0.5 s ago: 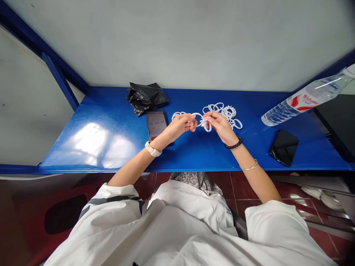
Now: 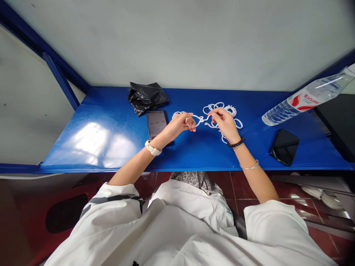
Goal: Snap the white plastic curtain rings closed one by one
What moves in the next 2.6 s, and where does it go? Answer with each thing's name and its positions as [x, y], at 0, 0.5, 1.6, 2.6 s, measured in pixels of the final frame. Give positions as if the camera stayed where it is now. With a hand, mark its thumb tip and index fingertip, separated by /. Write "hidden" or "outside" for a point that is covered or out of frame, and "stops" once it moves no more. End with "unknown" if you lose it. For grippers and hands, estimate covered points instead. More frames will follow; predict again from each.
left hand: [195, 114]/[186, 125] [193, 119]/[187, 127] [195, 123]/[193, 130] [201, 123]/[201, 126]
right hand: [210, 112]/[208, 116] [222, 113]/[219, 113] [200, 121]/[201, 131] [201, 121]/[202, 130]

